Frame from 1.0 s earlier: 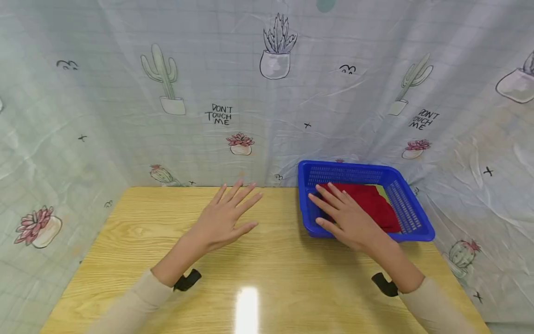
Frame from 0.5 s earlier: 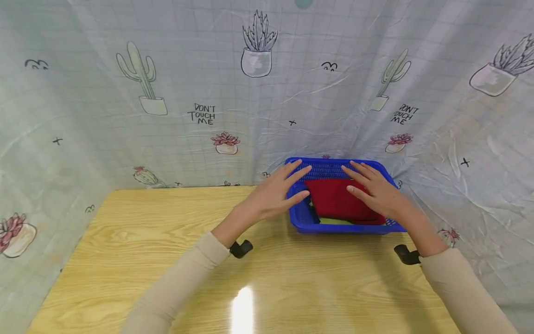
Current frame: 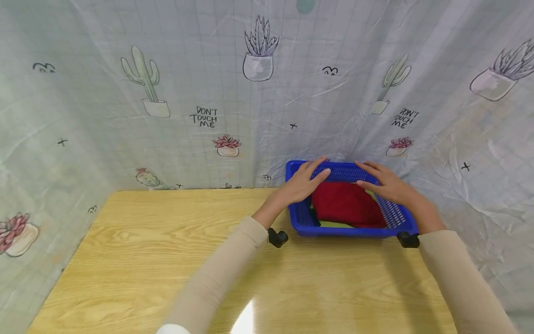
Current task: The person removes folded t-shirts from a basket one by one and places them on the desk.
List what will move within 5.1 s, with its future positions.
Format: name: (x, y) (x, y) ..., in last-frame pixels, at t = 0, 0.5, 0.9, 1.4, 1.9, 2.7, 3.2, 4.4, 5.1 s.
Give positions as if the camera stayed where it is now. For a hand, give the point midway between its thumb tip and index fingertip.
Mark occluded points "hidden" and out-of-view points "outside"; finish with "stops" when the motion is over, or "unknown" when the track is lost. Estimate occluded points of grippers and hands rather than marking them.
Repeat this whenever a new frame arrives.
red folded t-shirt: (345, 203) (345, 203) (346, 205) (349, 205) (351, 201) (341, 186) (314, 184) (222, 199) (173, 199)
left hand: (327, 164) (323, 179) (324, 196) (327, 197) (328, 193) (315, 178) (288, 179) (203, 193) (153, 196)
right hand: (356, 174) (359, 185) (357, 192) (355, 191) (357, 187) (351, 172) (327, 173) (242, 187) (189, 190)

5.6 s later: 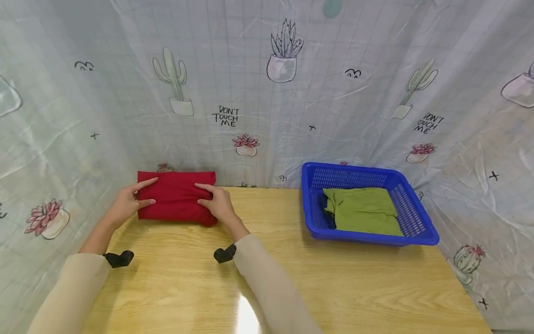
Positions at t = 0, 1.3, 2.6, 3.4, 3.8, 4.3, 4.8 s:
red folded t-shirt: (176, 197) (185, 207) stops
green folded t-shirt: (363, 212) (363, 212) (363, 212) (363, 212) (363, 212) (363, 212) (377, 212)
left hand: (154, 190) (165, 191) (247, 185) (307, 184) (337, 179) (354, 184) (340, 204)
right hand: (194, 193) (215, 196) (304, 183) (355, 179) (369, 180) (380, 189) (372, 201)

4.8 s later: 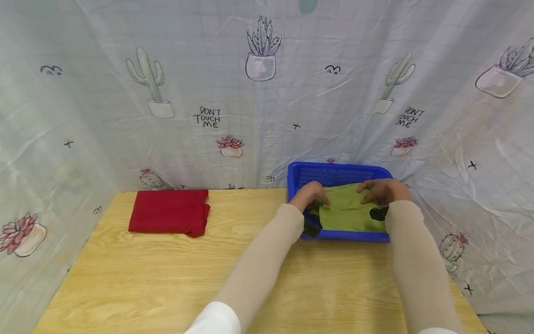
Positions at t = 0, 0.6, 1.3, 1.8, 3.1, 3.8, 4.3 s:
green folded t-shirt: (351, 207) (353, 204) (350, 197) (354, 193) (348, 164) (348, 154) (317, 161)
left hand: (327, 201) (329, 196) (326, 188) (328, 183) (330, 167) (325, 151) (296, 159)
right hand: (358, 197) (358, 190) (357, 183) (361, 178) (355, 140) (364, 137) (337, 152)

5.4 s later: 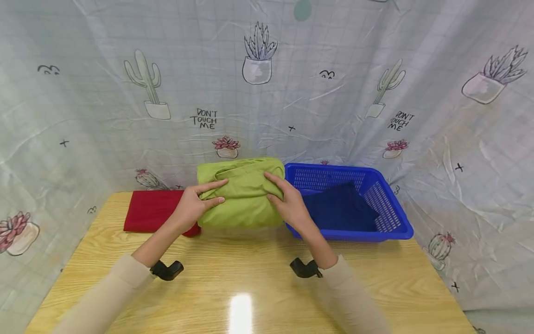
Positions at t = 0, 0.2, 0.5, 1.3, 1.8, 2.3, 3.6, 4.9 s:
green folded t-shirt: (240, 193) (234, 200) (229, 206) (234, 212) (239, 210) stops
left hand: (224, 189) (217, 195) (214, 201) (218, 207) (223, 207) (225, 207) (234, 201) (318, 166)
right hand: (264, 184) (256, 192) (251, 198) (255, 200) (260, 198) (261, 200) (276, 208) (325, 143)

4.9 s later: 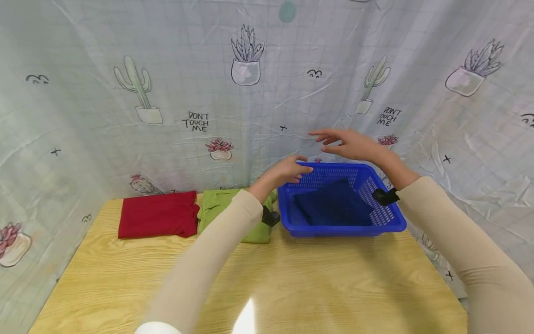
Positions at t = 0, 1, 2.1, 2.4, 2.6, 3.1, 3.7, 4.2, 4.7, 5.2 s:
navy folded t-shirt: (333, 204) (334, 204) (329, 202) (328, 202) (328, 199) (331, 189) (330, 183) (320, 183) (301, 187) (278, 194)
left hand: (309, 164) (317, 195) (312, 190) (312, 189) (310, 188) (312, 181) (308, 181) (297, 182) (276, 185) (252, 191)
right hand: (315, 141) (340, 188) (336, 192) (336, 193) (337, 188) (343, 176) (342, 169) (334, 170) (316, 172) (295, 178)

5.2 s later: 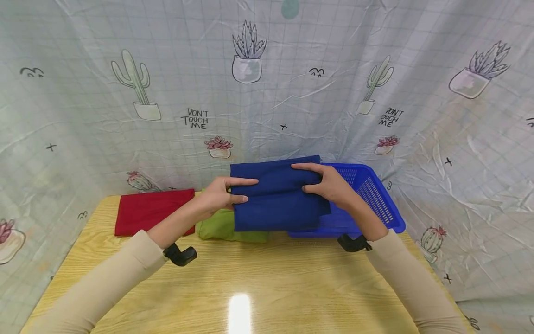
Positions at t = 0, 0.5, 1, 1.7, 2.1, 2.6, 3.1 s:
navy folded t-shirt: (278, 194) (256, 197) (228, 205) (202, 223) (183, 231) (161, 249) (147, 267)
left hand: (251, 191) (228, 193) (202, 195) (176, 214) (160, 224) (140, 240) (127, 256)
right hand: (295, 178) (275, 181) (250, 188) (221, 208) (202, 217) (182, 234) (169, 252)

